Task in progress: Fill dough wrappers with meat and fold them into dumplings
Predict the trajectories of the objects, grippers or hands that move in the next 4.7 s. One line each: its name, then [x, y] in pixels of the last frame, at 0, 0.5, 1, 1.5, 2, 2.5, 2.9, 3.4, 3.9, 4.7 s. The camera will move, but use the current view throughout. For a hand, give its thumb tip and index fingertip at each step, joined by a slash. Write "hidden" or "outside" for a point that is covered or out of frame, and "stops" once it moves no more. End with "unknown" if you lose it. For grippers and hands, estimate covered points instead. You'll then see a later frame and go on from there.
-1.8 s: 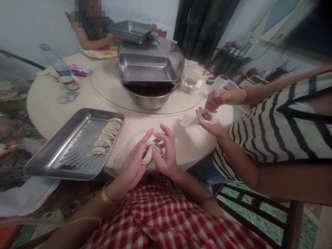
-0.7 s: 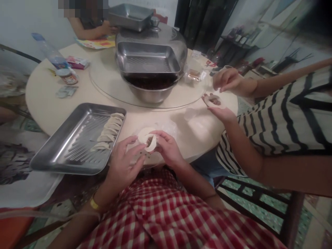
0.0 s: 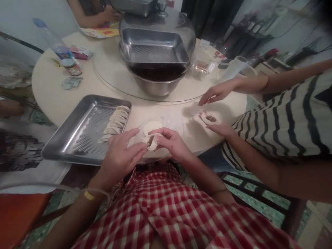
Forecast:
crescent-folded meat dumpling: [153, 142] [145, 142] [145, 147] [145, 146] [142, 147] [138, 144] [136, 144] [135, 143] stops
left hand: [141, 149]/[145, 147] [134, 149]/[134, 144] [132, 147]/[135, 142] [138, 148]/[140, 148] [135, 146]/[136, 146] [133, 148]/[137, 145] [129, 147]/[130, 149] [130, 144]/[130, 147] [129, 144]/[129, 144] [128, 147]/[130, 147]
right hand: [153, 137]/[151, 135] [148, 136]/[147, 137] [148, 146]/[148, 143] [145, 148]/[143, 145] [140, 150]/[140, 147] [140, 143]/[135, 141] [140, 139]/[136, 141] [141, 140]/[135, 140] [135, 144]/[131, 143] [133, 144]/[131, 142]

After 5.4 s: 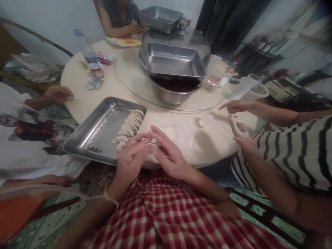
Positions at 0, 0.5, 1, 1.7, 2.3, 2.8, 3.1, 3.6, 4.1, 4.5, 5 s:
crescent-folded meat dumpling: [151, 146] [153, 154] [141, 154] [137, 150] [142, 149] [140, 146] [140, 147] [146, 147] [150, 148] [152, 148] [154, 148]
left hand: [148, 145]/[154, 139] [160, 155]/[165, 146] [137, 151]/[141, 149] [133, 151]/[133, 149] [140, 151]/[140, 153] [140, 146]/[139, 147] [141, 147]/[142, 145] [142, 146]/[142, 143] [146, 149]/[145, 149] [148, 148]/[147, 148] [152, 147]/[152, 146]
right hand: [155, 151]/[147, 132] [160, 160]/[155, 139] [154, 153]/[148, 147] [144, 149]/[141, 149] [147, 147]/[144, 149] [143, 151]/[141, 148] [146, 149]/[143, 149] [157, 148]/[152, 143] [156, 148]/[153, 149] [153, 150]/[152, 145] [157, 148]/[155, 148]

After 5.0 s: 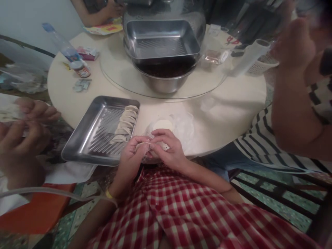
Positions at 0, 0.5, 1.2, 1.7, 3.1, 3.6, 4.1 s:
crescent-folded meat dumpling: [149, 145] [152, 143] [148, 152] [151, 150] [148, 147] [149, 149] [145, 158]
left hand: [147, 143]/[147, 143] [146, 141]/[149, 138] [147, 149]/[151, 146] [147, 149]/[149, 141] [145, 149]/[147, 137] [150, 149]/[150, 136] [143, 159]/[145, 157]
right hand: [152, 144]/[150, 145] [157, 145]/[154, 139] [153, 151]/[147, 147] [151, 153]/[146, 145] [150, 148]/[143, 139] [158, 151]/[147, 138] [169, 150]/[157, 138]

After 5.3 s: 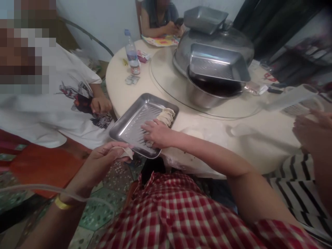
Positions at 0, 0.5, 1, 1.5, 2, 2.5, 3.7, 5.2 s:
crescent-folded meat dumpling: [126, 152] [145, 145] [153, 142] [153, 142] [153, 142] [149, 141] stops
crumpled, misshapen dumpling: hidden hidden hidden hidden hidden hidden [239, 161] [150, 177]
left hand: [127, 148]/[128, 147] [149, 142]/[150, 142] [157, 142]/[159, 143] [155, 143]/[157, 144] [153, 141]/[157, 138] [151, 140]/[149, 134] [202, 147]/[201, 139] [148, 163]/[152, 160]
right hand: [154, 145]/[145, 140] [175, 136]/[172, 129] [205, 153]/[204, 149] [207, 155]/[205, 150] [207, 154]/[204, 149] [198, 153]/[196, 147] [204, 154]/[200, 149] [148, 135]/[153, 124]

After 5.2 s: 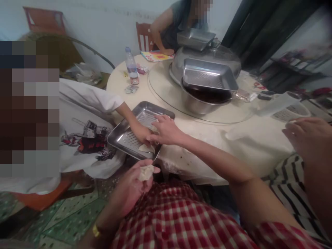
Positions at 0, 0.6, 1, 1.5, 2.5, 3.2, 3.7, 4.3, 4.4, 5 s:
crumpled, misshapen dumpling: [146, 172] [122, 167] [120, 151] [136, 141] [139, 136] [182, 162] [190, 162] [191, 160] stops
left hand: [146, 166]/[150, 163] [123, 161]/[127, 159] [127, 143]/[127, 149] [138, 146]/[139, 148] [140, 128]/[147, 129] [182, 156]/[188, 150] [191, 158]/[193, 151] [188, 151]/[190, 146] [188, 150]/[191, 147] [189, 151]/[193, 148]
right hand: [147, 140]/[151, 130] [137, 139]/[147, 130] [151, 144]/[157, 144] [151, 147]/[156, 149] [155, 142]/[155, 140] [192, 159]/[190, 157] [198, 163]/[194, 163] [199, 174]/[196, 172] [200, 176]/[197, 172] [195, 161]/[191, 161]

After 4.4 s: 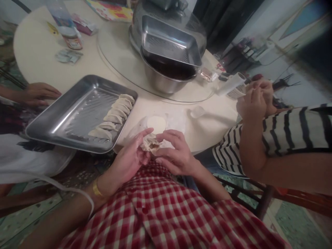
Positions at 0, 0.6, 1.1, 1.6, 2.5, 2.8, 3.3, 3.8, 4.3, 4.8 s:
crumpled, misshapen dumpling: [151, 144] [152, 142] [148, 142] [153, 143] [127, 152] [80, 159] [80, 129] [156, 122] [155, 113] [158, 118]
left hand: [146, 134]/[152, 130] [147, 134]/[153, 131] [150, 143]/[149, 135] [148, 139]/[152, 143] [120, 141]/[135, 142] [54, 147]/[95, 142] [69, 114]/[92, 115] [153, 110]/[157, 108] [161, 111]/[159, 104] [158, 116]/[160, 108]
right hand: [158, 158]/[155, 155] [154, 144]/[150, 145] [150, 134]/[151, 136] [154, 130]/[156, 133] [121, 74]/[116, 48] outside [55, 66]/[51, 65] [157, 117]/[154, 116] [158, 112]/[158, 112] [160, 116]/[159, 119]

